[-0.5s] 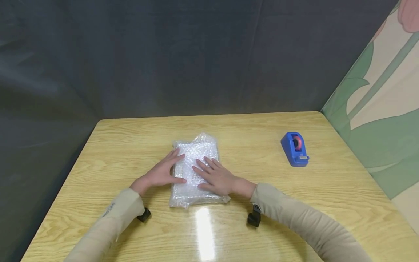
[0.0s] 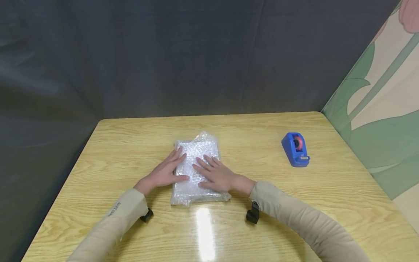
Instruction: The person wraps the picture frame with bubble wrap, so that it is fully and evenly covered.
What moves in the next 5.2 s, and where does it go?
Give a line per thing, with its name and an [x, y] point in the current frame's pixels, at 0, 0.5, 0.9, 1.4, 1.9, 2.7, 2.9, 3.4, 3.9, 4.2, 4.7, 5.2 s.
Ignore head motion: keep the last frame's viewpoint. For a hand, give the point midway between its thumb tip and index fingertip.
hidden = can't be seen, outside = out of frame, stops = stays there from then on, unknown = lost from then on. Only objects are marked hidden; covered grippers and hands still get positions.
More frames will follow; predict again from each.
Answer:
strip of clear tape: hidden hidden hidden hidden hidden hidden hidden [303, 156] [306, 164] [307, 166] [303, 170] [309, 168]
right hand: [200, 174] [209, 163] [260, 151] [309, 150] [309, 154] [310, 156] [310, 156] [313, 158] [313, 169] [314, 172] [307, 177] [315, 169]

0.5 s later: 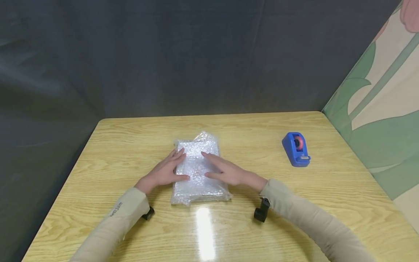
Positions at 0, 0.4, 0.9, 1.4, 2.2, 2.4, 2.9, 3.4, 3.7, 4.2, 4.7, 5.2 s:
strip of clear tape: hidden hidden hidden hidden hidden hidden [304, 156] [307, 163] [307, 166] [304, 170] [310, 167] [306, 169]
right hand: [209, 162] [260, 151] [310, 150] [309, 154] [311, 156] [311, 156] [314, 158] [314, 169] [314, 172] [308, 177] [316, 168] [308, 164]

